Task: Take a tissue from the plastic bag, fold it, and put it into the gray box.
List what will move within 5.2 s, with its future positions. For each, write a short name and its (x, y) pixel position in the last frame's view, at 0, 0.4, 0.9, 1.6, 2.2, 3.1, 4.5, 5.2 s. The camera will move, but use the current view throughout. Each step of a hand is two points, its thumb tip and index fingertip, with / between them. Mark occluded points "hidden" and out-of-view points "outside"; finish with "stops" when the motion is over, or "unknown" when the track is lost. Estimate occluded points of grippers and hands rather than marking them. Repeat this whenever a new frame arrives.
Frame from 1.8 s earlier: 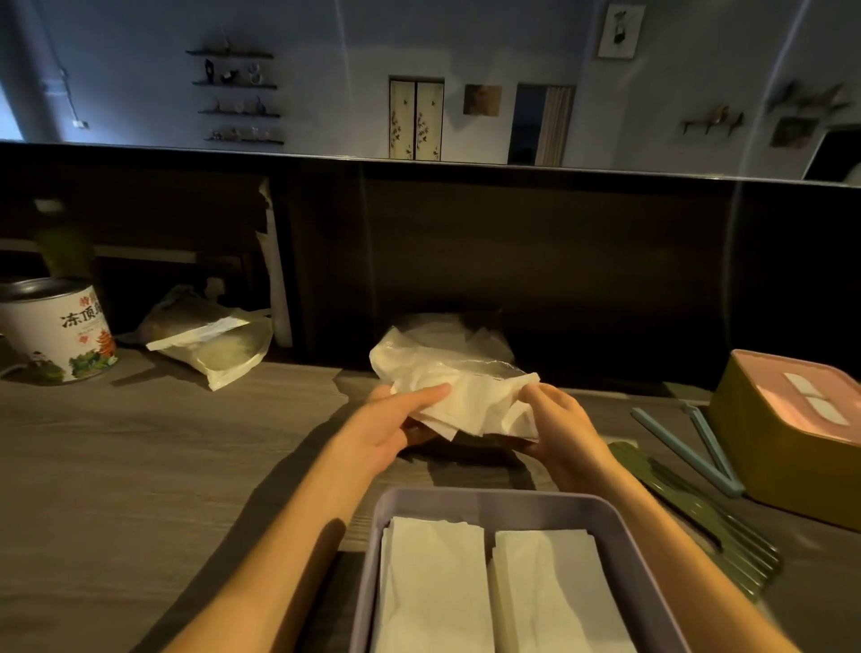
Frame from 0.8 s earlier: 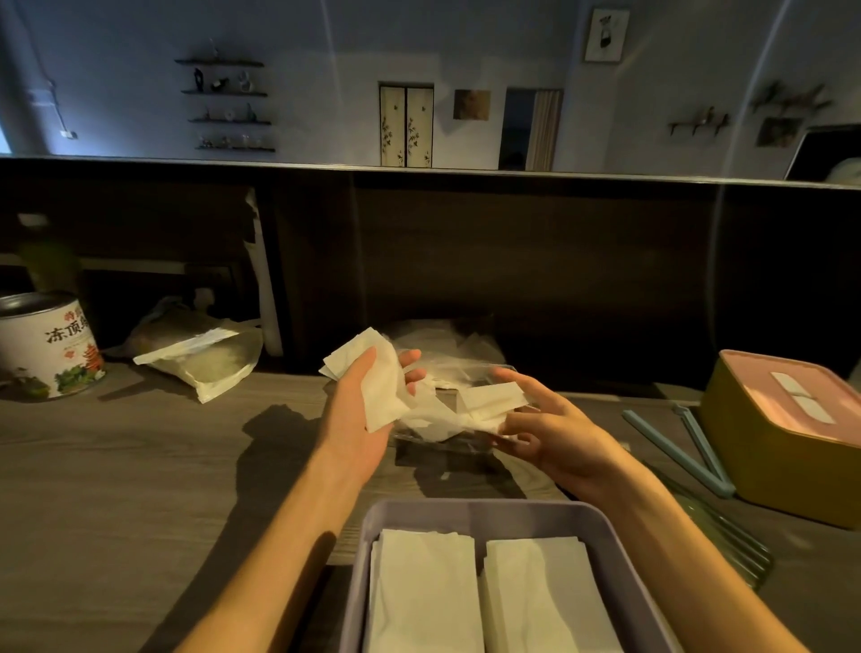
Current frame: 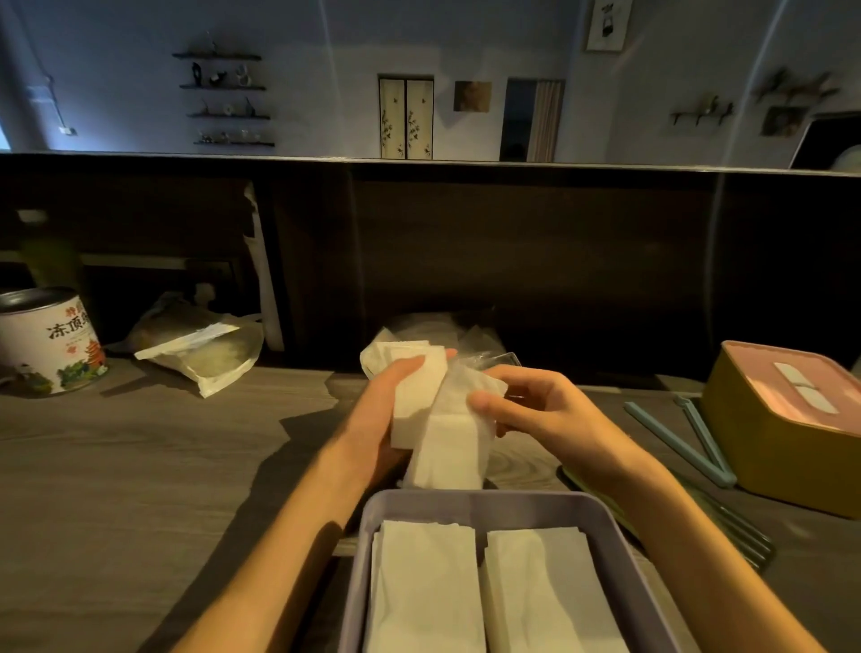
white tissues: (440, 421) (465, 429) (459, 423) (455, 419) (474, 410) (461, 417) (557, 552) (559, 576)
left hand: (426, 354)/(440, 361) (449, 360)/(493, 391) (481, 423)/(499, 417) (441, 357)/(457, 377) (470, 406)/(467, 392) (445, 374)/(440, 379) (562, 651)/(518, 564) (433, 421)/(444, 419)
right hand: (473, 396)/(459, 389) (480, 394)/(486, 398) (492, 379)/(484, 374) (492, 374)/(476, 383) (483, 397)/(485, 385) (463, 417)/(477, 372) (553, 502)/(560, 492) (493, 413)/(482, 397)

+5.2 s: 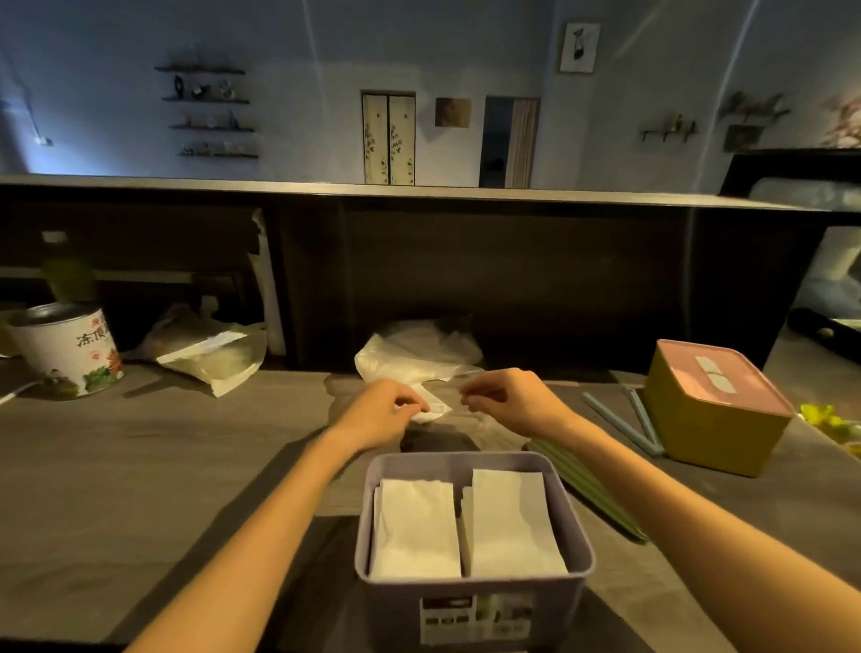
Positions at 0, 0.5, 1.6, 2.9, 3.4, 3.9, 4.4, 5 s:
white tissues: hidden hidden (426, 352) (406, 390) (372, 389) (368, 383) (372, 376) (444, 395)
clear plastic bag: (420, 358) (410, 358) (400, 367) (388, 349) (409, 358) (409, 351) (407, 349) (395, 360)
left hand: (419, 408)/(428, 407) (383, 393)/(375, 334) (374, 352)/(384, 356) (385, 347)/(422, 365) (385, 364)/(369, 358) (374, 353)/(366, 347) (359, 348)/(374, 354) (420, 369)/(437, 376)
right hand: (468, 401)/(460, 388) (416, 392)/(406, 375) (426, 365)/(430, 354) (418, 362)/(420, 354) (418, 370)/(408, 355) (395, 395)/(396, 346) (418, 373)/(413, 366) (453, 379)/(449, 379)

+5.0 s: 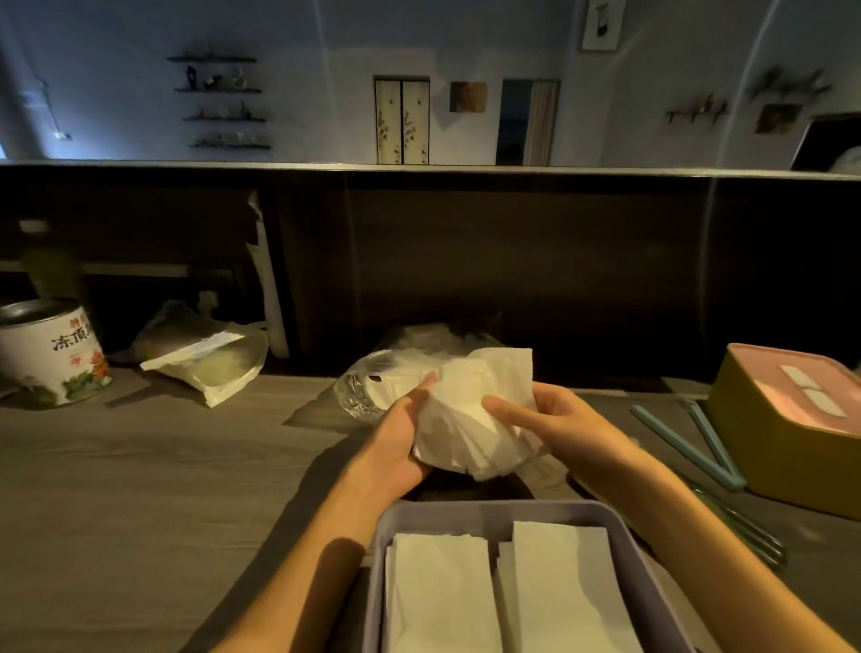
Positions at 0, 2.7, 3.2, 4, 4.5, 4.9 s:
white tissues: (474, 413) (474, 410) (473, 440) (468, 428) (474, 442) (473, 437)
left hand: (443, 380)/(462, 388) (437, 371)/(471, 379) (466, 374)/(505, 413) (467, 390)/(456, 395) (463, 388)/(457, 389) (454, 395)/(443, 388)
right hand: (486, 398)/(480, 395) (520, 372)/(511, 365) (478, 418)/(493, 376) (469, 441)/(476, 391) (473, 440)/(481, 376) (472, 444)/(475, 388)

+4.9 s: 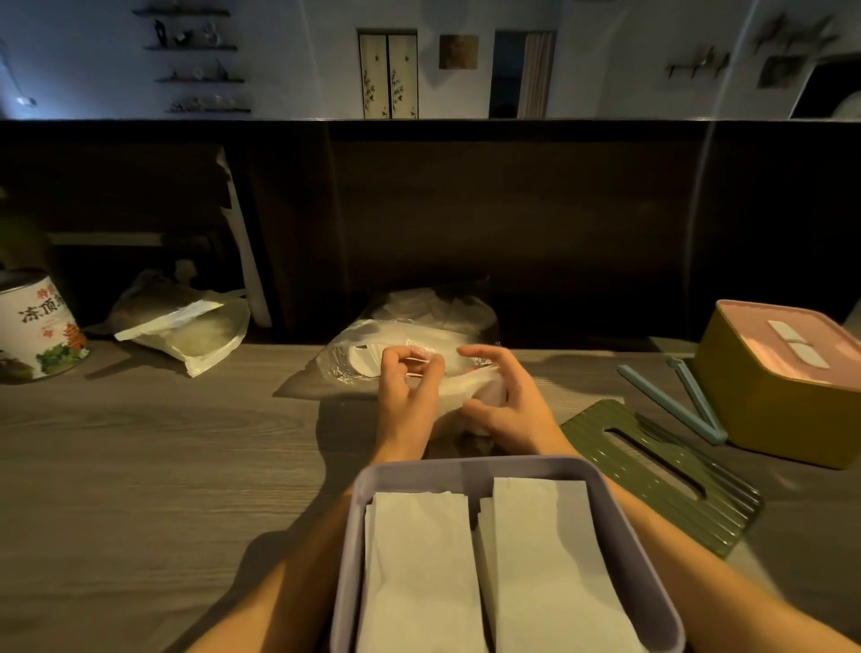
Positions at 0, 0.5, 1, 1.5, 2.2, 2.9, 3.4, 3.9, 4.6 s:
white tissues: (457, 399) (453, 397) (446, 398) (455, 387) (438, 383) (427, 427) (443, 427) (416, 448) (424, 504)
left hand: (437, 357)/(426, 350) (422, 343)/(421, 346) (438, 340)/(433, 349) (451, 396)/(442, 378) (447, 409)/(441, 333) (434, 407)/(447, 356) (413, 391)/(459, 387) (303, 392)/(433, 391) (310, 395)/(446, 413)
right hand: (456, 405)/(459, 350) (459, 400)/(466, 356) (450, 407)/(456, 345) (479, 375)/(478, 352) (474, 345)/(460, 345) (457, 350)/(459, 360) (502, 339)/(505, 345) (605, 197)/(590, 194) outside/(407, 582)

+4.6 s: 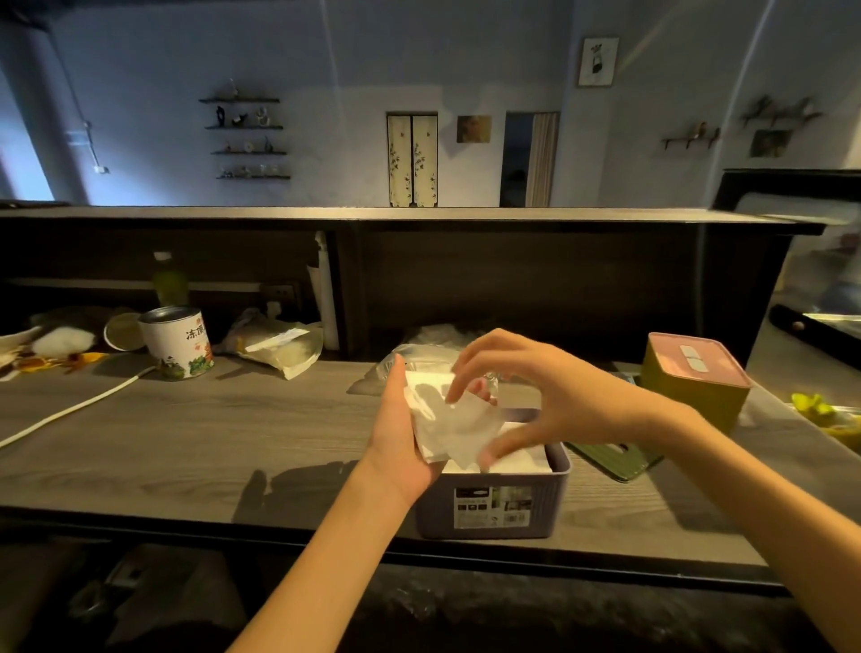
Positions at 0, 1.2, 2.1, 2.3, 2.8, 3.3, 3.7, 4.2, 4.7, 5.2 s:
white tissues: (452, 420) (466, 413) (447, 442) (445, 447) (453, 451) stops
white tissues: hidden hidden hidden hidden hidden hidden hidden (432, 381) (454, 365) (451, 359)
clear plastic bag: (430, 349) (430, 349) (430, 349) (430, 349) (430, 349) (430, 349) (405, 315) (400, 328) (407, 325) (448, 354)
left hand: (408, 353)/(463, 369) (473, 368)/(489, 375) (428, 415)/(424, 407) (440, 440)/(441, 419) (456, 459)/(456, 428) (421, 373)/(423, 363) (408, 380)/(400, 345) (391, 374)/(391, 351) (430, 369)/(433, 345) (430, 358)/(423, 349)
right hand: (470, 449)/(452, 399) (465, 364)/(469, 368) (454, 438)/(456, 451) (447, 437)/(469, 448) (480, 408)/(494, 408) (440, 378)/(431, 376) (456, 385)/(418, 352) (444, 379)/(420, 372) (447, 378)/(453, 367) (458, 374)/(469, 365)

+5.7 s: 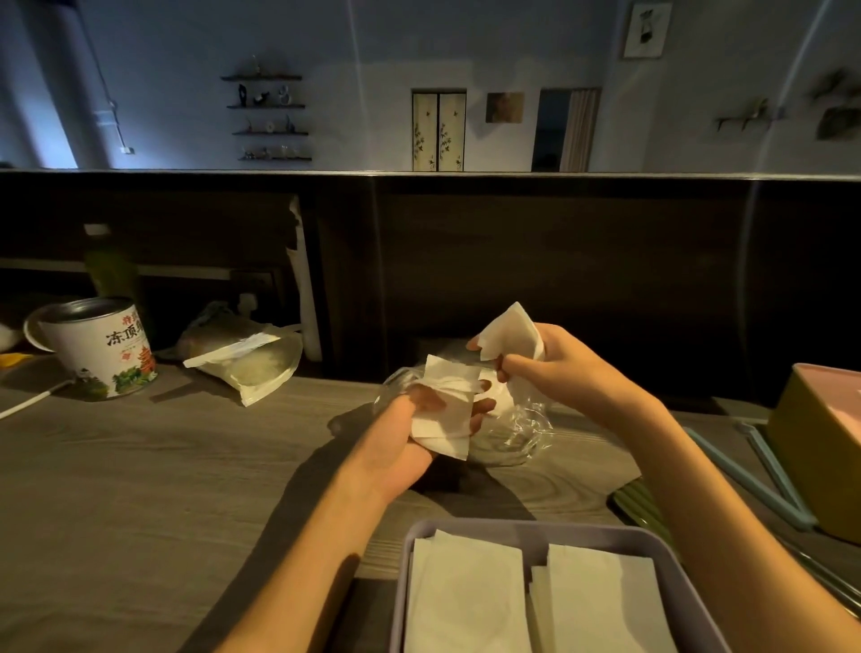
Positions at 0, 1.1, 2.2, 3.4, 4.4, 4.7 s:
white tissues: (453, 397) (471, 381) (465, 411) (477, 398) (478, 409) (470, 383)
left hand: (438, 383)/(468, 381) (425, 355)/(487, 371) (447, 360)/(486, 384) (439, 374)/(462, 381) (436, 374)/(467, 374) (419, 363)/(451, 378)
right hand: (495, 364)/(477, 346) (478, 339)/(479, 338) (470, 377)/(489, 362) (466, 367)/(466, 350) (476, 381)/(489, 358) (501, 346)/(498, 345)

